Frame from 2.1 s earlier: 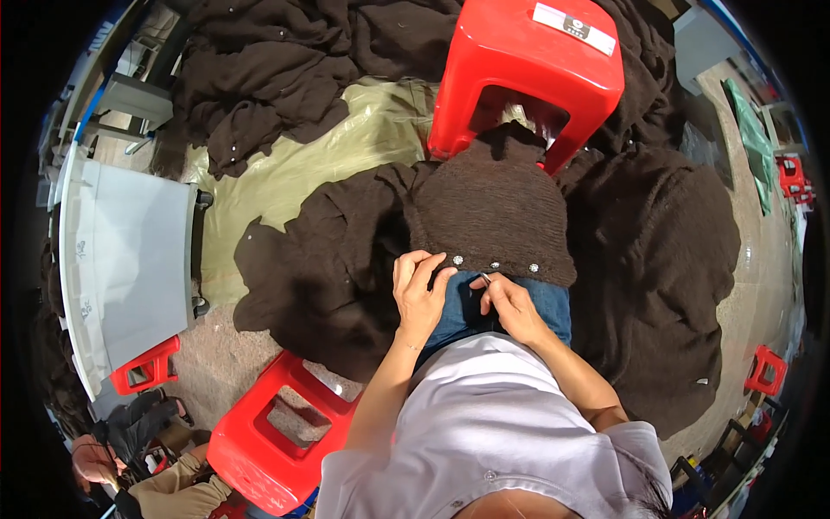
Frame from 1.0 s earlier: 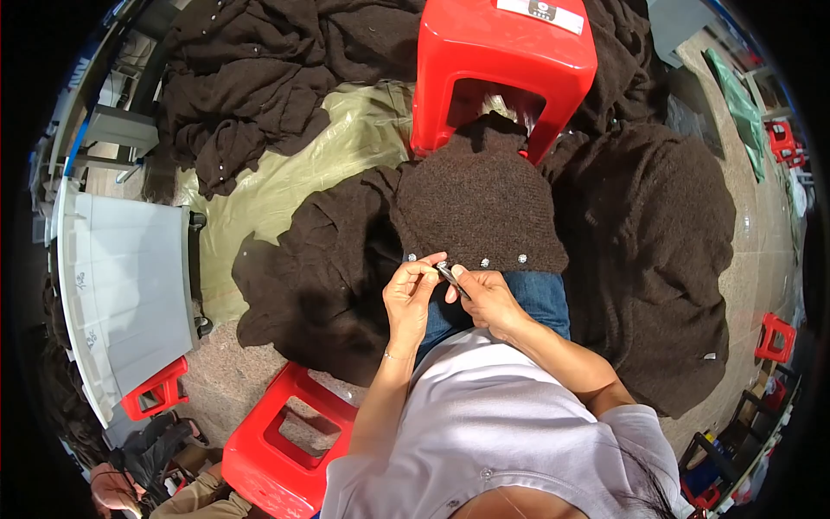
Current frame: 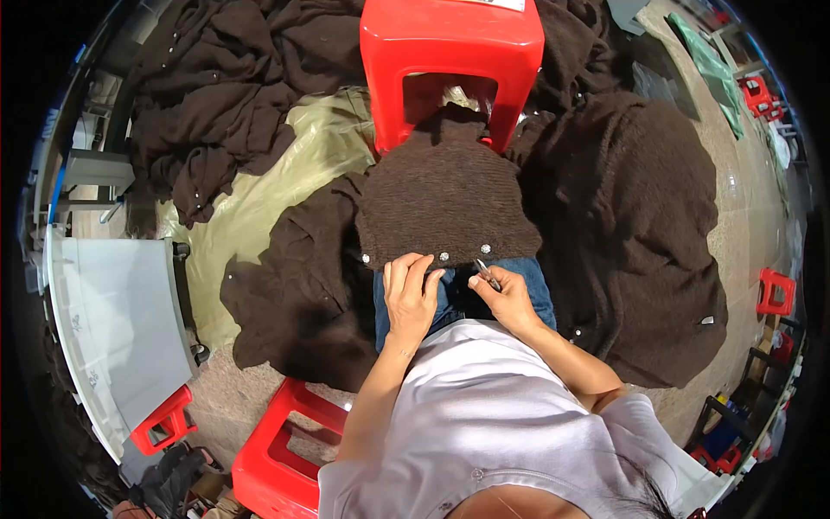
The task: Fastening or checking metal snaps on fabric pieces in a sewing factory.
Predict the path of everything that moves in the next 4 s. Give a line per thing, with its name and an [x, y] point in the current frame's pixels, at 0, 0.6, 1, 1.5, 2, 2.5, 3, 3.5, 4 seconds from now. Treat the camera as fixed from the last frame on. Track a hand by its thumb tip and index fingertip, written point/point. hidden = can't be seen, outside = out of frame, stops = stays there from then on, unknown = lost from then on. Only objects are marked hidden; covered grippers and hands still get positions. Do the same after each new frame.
small metal thread snips: [489, 275] [455, 287] [450, 280] [490, 287] [493, 272] [485, 265] [508, 267] [444, 274] [394, 248]
left hand: [437, 270]/[433, 262] [434, 269]/[436, 270] [433, 273]/[434, 274] [453, 271]/[448, 265] [469, 252]/[471, 250] [471, 261]/[474, 260] [482, 282]/[479, 285] [371, 251]/[358, 225] [373, 233]/[367, 223]
right hand: [473, 278]/[476, 286] [465, 273]/[457, 305] [457, 270]/[454, 302] [493, 279]/[486, 310] [501, 264]/[489, 293] [494, 258]/[486, 289] [517, 255]/[505, 284] [417, 282]/[422, 262] [390, 250]/[382, 224]

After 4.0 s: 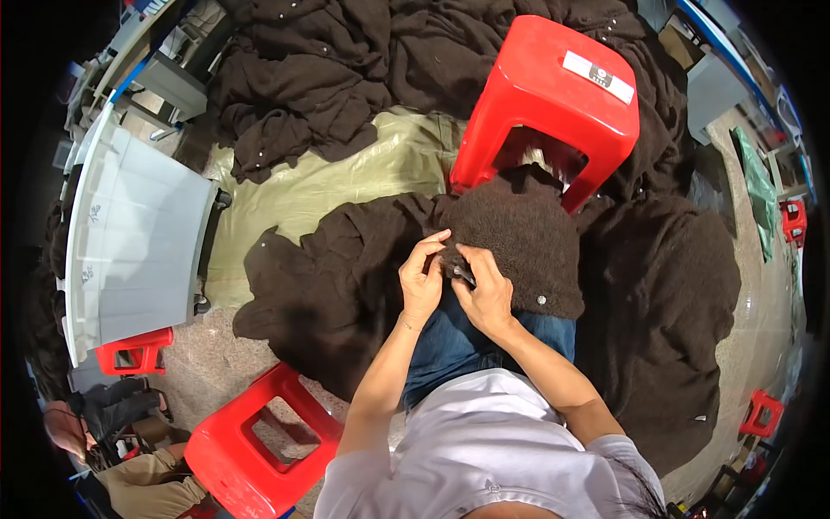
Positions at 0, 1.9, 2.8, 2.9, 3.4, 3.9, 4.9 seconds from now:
small metal thread snips: [464, 275] hidden [544, 310] [536, 310] [517, 324] [514, 324] [513, 316]
brown knit cardigan with silver buttons: [514, 244] [762, 339] [665, 284] stops
brown knit cardigan with silver buttons: hidden hidden [341, 329] [343, 332] [363, 332] [364, 336] [381, 338]
left hand: [442, 255]/[442, 244] [780, 237]/[795, 254] [379, 349]/[363, 340] [387, 360]/[353, 349] [432, 358]/[424, 352] [337, 326]/[327, 329] [374, 370]/[373, 357]

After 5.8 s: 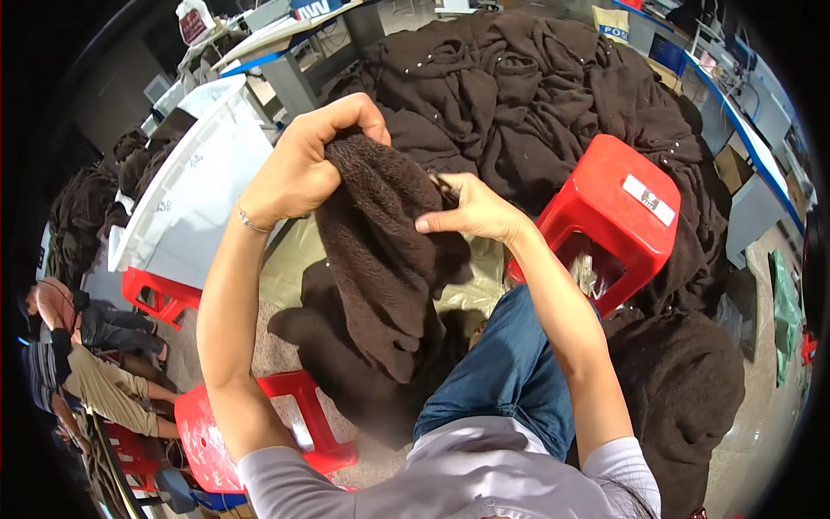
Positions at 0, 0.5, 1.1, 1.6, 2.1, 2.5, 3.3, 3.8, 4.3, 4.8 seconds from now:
small metal thread snips: [445, 189] [500, 219] [468, 240] [420, 284] [505, 213] [475, 221] [678, 349] [617, 397] [569, 397] [560, 397]
brown knit cardigan with silver buttons: [386, 247] [429, 238] [410, 298] [347, 316] [385, 305] [441, 304] [559, 287] [534, 322] stops
left hand: [347, 163]/[369, 145] [394, 145]/[388, 134] [356, 205]/[370, 208] [308, 262]/[306, 239] [284, 286]/[282, 261] [439, 248]/[442, 238] [459, 307]/[472, 300] [459, 337]/[460, 328] [477, 350]/[470, 332] [471, 345]/[464, 336]
right hand: [419, 229]/[403, 196] [477, 238]/[469, 218] [441, 268]/[441, 228] [398, 309]/[389, 268] [483, 228]/[487, 219] [445, 247]/[451, 225] [665, 346]/[670, 331] [611, 397]/[614, 382] [565, 391]/[562, 382] [556, 392]/[552, 382]

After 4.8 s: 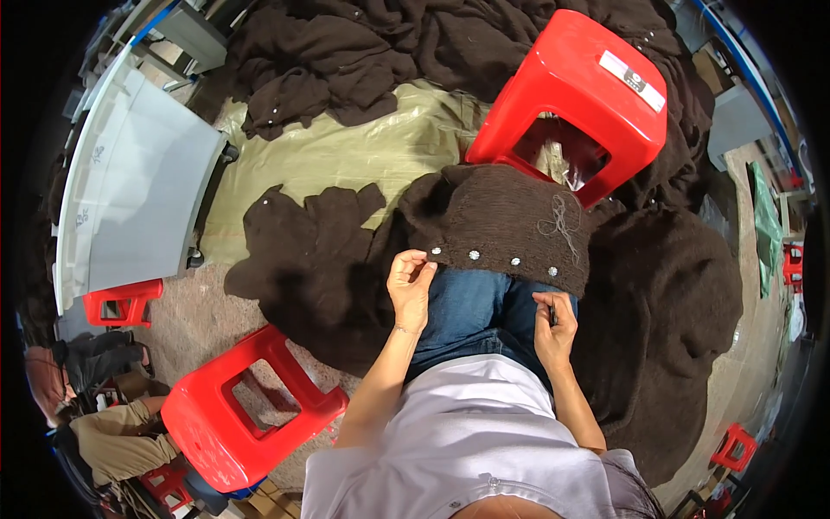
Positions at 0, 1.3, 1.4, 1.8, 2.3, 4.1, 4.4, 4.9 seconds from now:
small metal thread snips: [551, 314] [550, 314] [546, 314] [548, 312] [531, 300] [565, 309] [566, 310] [550, 302]
brown knit cardigan with silver buttons: [506, 221] [521, 227] [525, 229] stops
left hand: [434, 264]/[423, 254] [438, 260]/[433, 254] [469, 269]/[469, 253] [495, 274]/[510, 263] [492, 267]/[493, 267] [528, 262]/[534, 257] [537, 273]/[541, 263] [523, 264]/[525, 264]
right hand: [545, 307]/[539, 297] [542, 307]/[538, 297] [538, 307]/[535, 296] [538, 307]/[535, 297] [549, 289]/[516, 296] [554, 301]/[549, 313] [552, 302]/[550, 310] [560, 294]/[538, 307]

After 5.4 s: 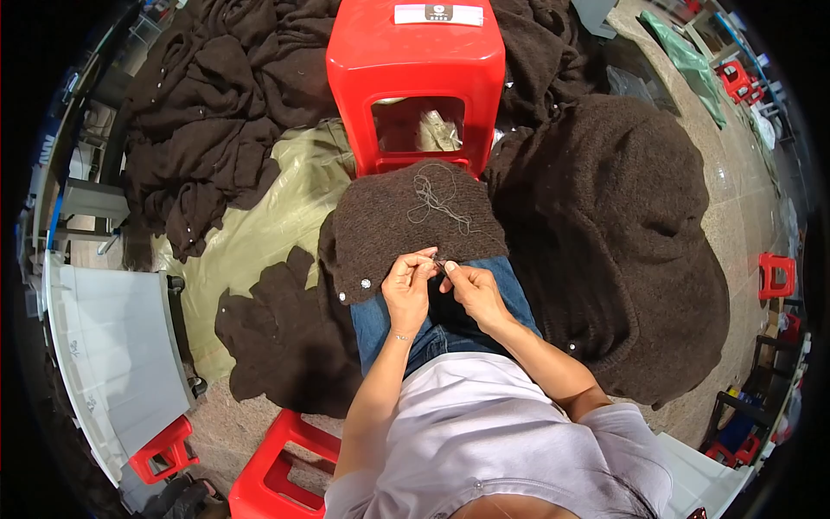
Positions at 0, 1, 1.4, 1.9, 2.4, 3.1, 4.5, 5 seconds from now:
small metal thread snips: [444, 266] [473, 267] [472, 267] [471, 268] [418, 291] [734, 290] hidden [737, 438]
brown knit cardigan with silver buttons: [414, 221] [406, 221] [405, 220] [404, 220] [402, 225] [454, 212] hidden [725, 192]
left hand: [428, 261]/[429, 260] [358, 295]/[354, 286] [361, 295]/[353, 287] [361, 295]/[353, 288] [379, 298]/[368, 297] [355, 271]/[341, 256] unknown
right hand: [449, 264]/[446, 293] [464, 266]/[461, 289] [463, 266]/[461, 290] [463, 266]/[460, 291] [387, 304]/[390, 276] [674, 297]/[684, 260] unknown

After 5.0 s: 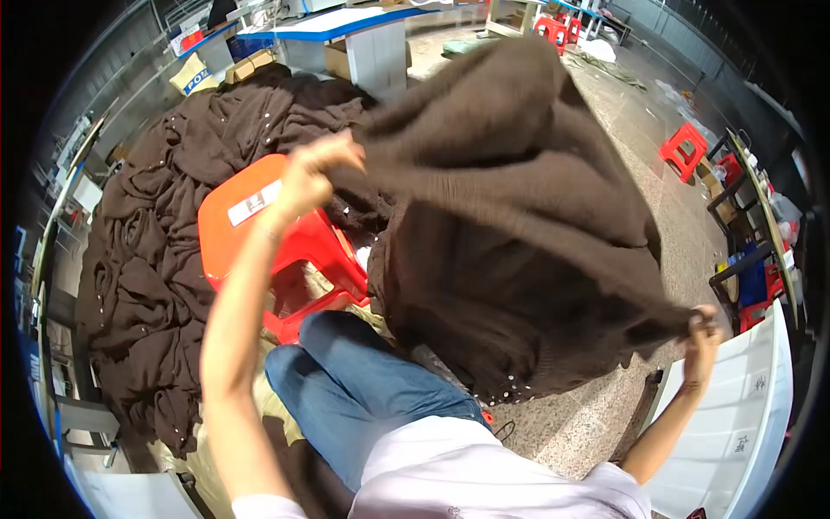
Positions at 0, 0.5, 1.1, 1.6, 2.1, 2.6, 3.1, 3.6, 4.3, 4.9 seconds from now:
small metal thread snips: [711, 322] [446, 358] [359, 374] [349, 391] [272, 412] [255, 300] [301, 272] [362, 237] [208, 174] [427, 347]
brown knit cardigan with silver buttons: [519, 175] [445, 244] stops
brown knit cardigan with silver buttons: hidden [285, 501] [338, 492] [307, 499] [244, 495] [232, 445] [274, 444] [276, 418] [106, 423] [304, 377]
left hand: [321, 187]/[357, 169] [307, 368]/[293, 359] [392, 475]/[372, 485] [318, 474]/[313, 475] [282, 447]/[267, 440] [276, 485]/[271, 474] [305, 460]/[283, 428] [315, 424]/[306, 413] [99, 471]/[85, 463] [300, 432]/[296, 429]
right hand: [694, 316]/[695, 310] [438, 368]/[445, 380] [353, 385]/[365, 391] [345, 405]/[350, 404] [275, 428]/[268, 424] [248, 328]/[245, 322] [453, 204]/[450, 220] [359, 240]/[361, 259] [190, 185]/[183, 171] [416, 347]/[415, 344]

